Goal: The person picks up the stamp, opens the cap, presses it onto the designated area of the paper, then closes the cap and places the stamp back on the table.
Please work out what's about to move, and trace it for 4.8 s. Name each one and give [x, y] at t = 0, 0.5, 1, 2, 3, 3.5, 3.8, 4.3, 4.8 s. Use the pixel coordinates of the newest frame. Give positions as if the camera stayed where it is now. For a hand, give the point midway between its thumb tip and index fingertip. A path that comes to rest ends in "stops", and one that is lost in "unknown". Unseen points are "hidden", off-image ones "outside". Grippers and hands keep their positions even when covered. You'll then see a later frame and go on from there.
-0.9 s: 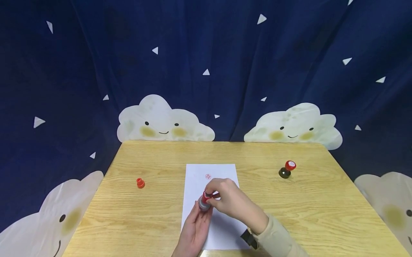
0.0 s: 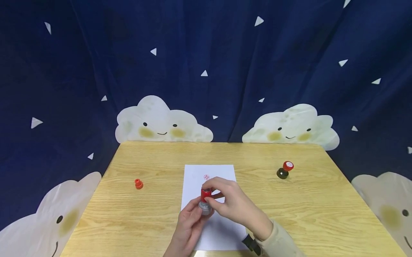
red and grey stamp: [206, 199] [201, 203] [191, 200] [158, 178] [155, 184] stops
translucent stamp cap: [206, 211] [200, 211] [189, 207] hidden hidden [156, 189] stops
left hand: [205, 202] [205, 207] [195, 203] [161, 181] [159, 185] [158, 186] [158, 193] [176, 199] [199, 204]
right hand: [205, 195] [200, 200] [189, 198] [158, 176] [155, 182] [157, 178] [165, 177] [188, 177] [211, 198]

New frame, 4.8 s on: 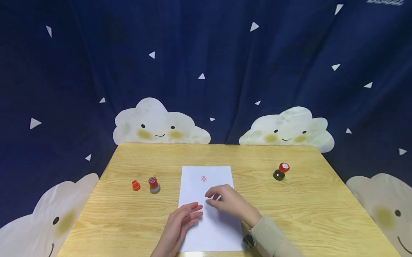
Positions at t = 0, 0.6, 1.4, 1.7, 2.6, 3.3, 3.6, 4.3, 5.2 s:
left hand: [197, 205] [206, 212] [215, 214] [216, 213] [218, 214] [224, 213] [223, 211] [231, 200] [259, 183]
right hand: [208, 199] [220, 215] [224, 213] [225, 212] [227, 213] [230, 211] [228, 208] [270, 160] [277, 166]

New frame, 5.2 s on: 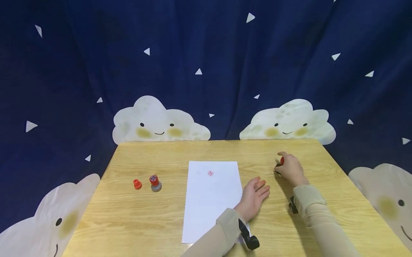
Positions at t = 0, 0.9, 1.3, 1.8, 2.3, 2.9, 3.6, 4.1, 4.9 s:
red and black stamp: [281, 163] [274, 165] [262, 172] [248, 188] [232, 205] [225, 216] [223, 218] [220, 215] [223, 170]
black stamp cap: hidden [271, 172] [258, 178] [244, 194] [228, 210] [223, 221] [220, 223] [216, 222] [214, 216]
left hand: [261, 178] [267, 172] [260, 173] [244, 187] [229, 204] [222, 213] [221, 215] [217, 214] [214, 209]
right hand: [279, 160] [270, 161] [257, 170] [242, 186] [225, 203] [220, 214] [218, 216] [218, 213] [222, 168]

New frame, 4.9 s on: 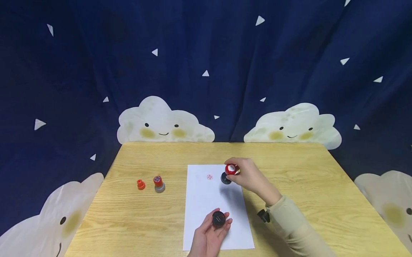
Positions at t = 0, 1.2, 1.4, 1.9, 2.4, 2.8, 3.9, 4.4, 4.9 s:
red and black stamp: [229, 173] [226, 172] [226, 172] [225, 172] [225, 172] [225, 172] [225, 172] [226, 166] [218, 183]
black stamp cap: [218, 219] [218, 220] [218, 220] [218, 220] [218, 221] [218, 220] [214, 218] [210, 208] [212, 196]
left hand: [218, 212] [217, 212] [218, 212] [218, 213] [218, 213] [218, 213] [214, 210] [209, 201] [210, 189]
right hand: [227, 171] [225, 166] [227, 167] [227, 170] [226, 170] [226, 170] [227, 171] [229, 166] [220, 182]

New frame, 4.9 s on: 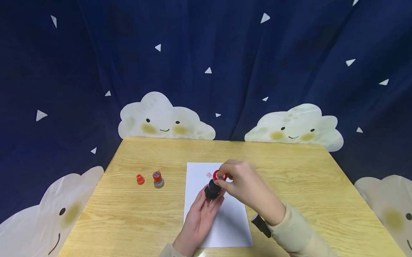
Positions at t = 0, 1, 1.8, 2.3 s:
red and black stamp: [216, 181] [208, 186] [183, 177] [176, 175]
black stamp cap: [210, 193] [204, 196] [181, 186] [175, 183]
left hand: [209, 187] [202, 189] [179, 180] [167, 186]
right hand: [219, 180] [204, 184] [179, 176] [175, 175]

